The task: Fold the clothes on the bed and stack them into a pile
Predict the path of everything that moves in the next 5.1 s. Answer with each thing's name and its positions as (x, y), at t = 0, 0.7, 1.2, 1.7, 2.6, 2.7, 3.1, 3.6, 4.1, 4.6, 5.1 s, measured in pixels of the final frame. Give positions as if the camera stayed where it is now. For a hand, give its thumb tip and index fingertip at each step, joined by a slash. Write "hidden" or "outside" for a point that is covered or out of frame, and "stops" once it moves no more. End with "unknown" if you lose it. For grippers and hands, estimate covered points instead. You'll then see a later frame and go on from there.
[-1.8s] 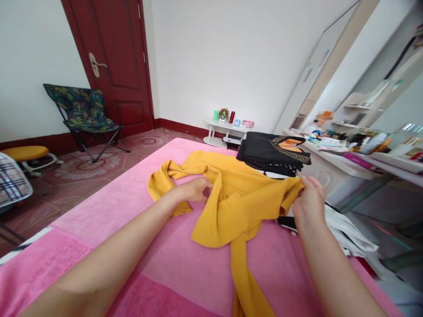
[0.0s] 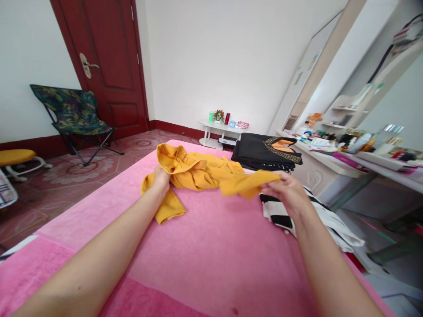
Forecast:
mustard yellow long-sleeved top: (202, 172) (216, 175) (228, 177) (234, 200) (214, 211) (211, 216) (215, 208) (208, 246) (197, 232) (200, 231) (213, 227)

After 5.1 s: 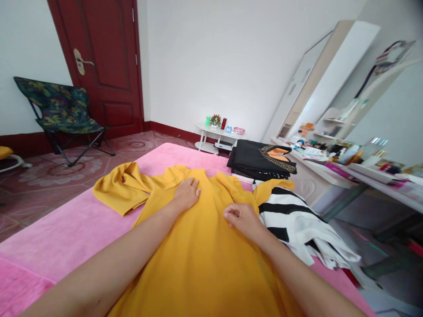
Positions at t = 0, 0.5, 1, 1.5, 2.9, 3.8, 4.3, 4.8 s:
mustard yellow long-sleeved top: (206, 240) (211, 233) (217, 232) (210, 235) (203, 229) (205, 242) stops
left hand: (201, 188)/(199, 182) (200, 187)/(198, 179) (208, 191)/(199, 180) (213, 201)/(207, 185) (188, 173)/(185, 163) unknown
right hand: (228, 212)/(225, 216) (241, 188)/(241, 190) (257, 182)/(255, 180) (223, 194)/(223, 186) (231, 180)/(235, 175) outside unknown

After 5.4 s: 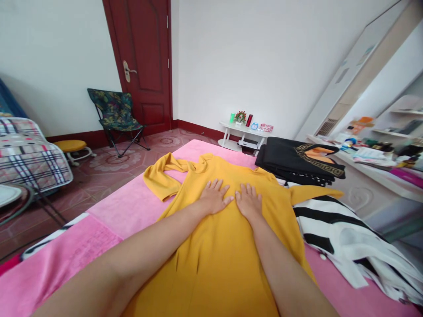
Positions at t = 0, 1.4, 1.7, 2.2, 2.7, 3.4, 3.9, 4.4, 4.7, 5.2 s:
mustard yellow long-sleeved top: (223, 229) (229, 235) (220, 233) (220, 229) (237, 233) (238, 232) (242, 233) (247, 228) (243, 223) (242, 223)
left hand: (234, 197)/(229, 186) (196, 213)/(209, 198) (165, 225)/(164, 214) (169, 231)/(163, 231) (213, 237)/(202, 237) (238, 197)/(237, 193) (239, 203)/(230, 185) (237, 205)/(232, 186) (234, 204)/(235, 194) (230, 202)/(232, 200)
right hand: (238, 190)/(243, 183) (285, 175)/(280, 169) (227, 184)/(235, 172) (227, 178)/(233, 180) (253, 160)/(249, 163) (261, 175)/(255, 175) (251, 184)/(250, 187) (275, 178)/(276, 180) (230, 164)/(231, 169) (240, 170)/(242, 171)

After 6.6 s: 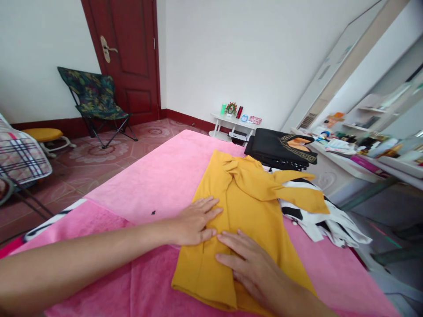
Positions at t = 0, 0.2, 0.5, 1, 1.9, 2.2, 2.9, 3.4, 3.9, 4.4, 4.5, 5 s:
mustard yellow long-sleeved top: (238, 220) (242, 220) (245, 219) (238, 218) (238, 221) (237, 221) (240, 221) (236, 222) (234, 219) (236, 208) (235, 207) (229, 204)
left hand: (214, 232)/(224, 208) (208, 256)/(225, 228) (215, 237)/(226, 237) (234, 188)/(235, 176) (234, 188)/(234, 178) (233, 188)/(234, 177) (228, 170)/(228, 165) (214, 162)/(217, 163) (229, 174)/(227, 169) (233, 186)/(231, 183) (232, 183)/(230, 185) (223, 177)/(223, 181)
right hand: (236, 267)/(219, 259) (236, 262)/(223, 260) (236, 272)/(228, 274) (298, 198)/(297, 181) (298, 202)/(298, 201) (289, 205)/(295, 207) (292, 157)/(290, 162) (248, 229)/(239, 215) (237, 235)/(243, 241) (239, 164)/(240, 168) (238, 164)/(238, 166) (229, 155)/(226, 154)

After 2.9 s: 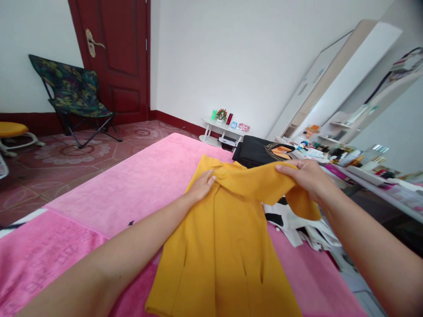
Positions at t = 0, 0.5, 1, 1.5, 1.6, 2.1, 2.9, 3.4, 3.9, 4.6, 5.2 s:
mustard yellow long-sleeved top: (225, 229) (221, 230) (219, 228) (222, 215) (221, 214) (215, 211) (217, 223) (218, 231) stops
left hand: (215, 177)/(215, 171) (201, 167)/(204, 169) (215, 180)/(214, 175) (219, 192)/(218, 190) (218, 189)/(216, 191) (210, 183)/(209, 187) (202, 182)/(204, 183) (202, 180)/(201, 183) (203, 183)/(202, 185) (205, 188)/(214, 189) (210, 184)/(213, 179)
right hand: (274, 165)/(273, 170) (232, 238)/(224, 223) (220, 247)/(226, 253) (226, 170)/(227, 174) (225, 169)/(226, 172) (216, 161)/(213, 160) (223, 192)/(215, 185) (222, 254)/(213, 225) (214, 246)/(207, 239) (222, 290)/(196, 306) (215, 225)/(211, 213)

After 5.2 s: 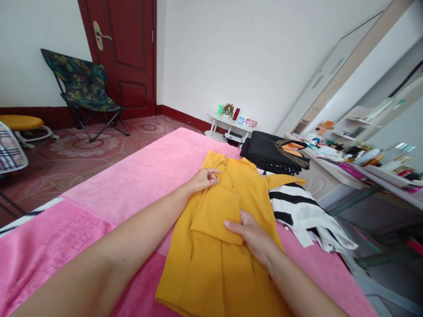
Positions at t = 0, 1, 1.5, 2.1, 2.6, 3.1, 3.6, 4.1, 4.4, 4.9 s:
mustard yellow long-sleeved top: (226, 225) (232, 220) (231, 218) (231, 221) (229, 227) (227, 225) (231, 220) (221, 220) (215, 213) (214, 207)
left hand: (219, 180)/(221, 175) (236, 202)/(238, 192) (235, 203)/(237, 192) (235, 197)/(241, 198) (226, 191)/(231, 179) (221, 174)/(219, 176) (249, 143)/(250, 147) (213, 145)/(211, 144) (210, 162)/(212, 162) (225, 180)/(228, 170)
right hand: (226, 221)/(220, 209) (277, 173)/(282, 173) unknown

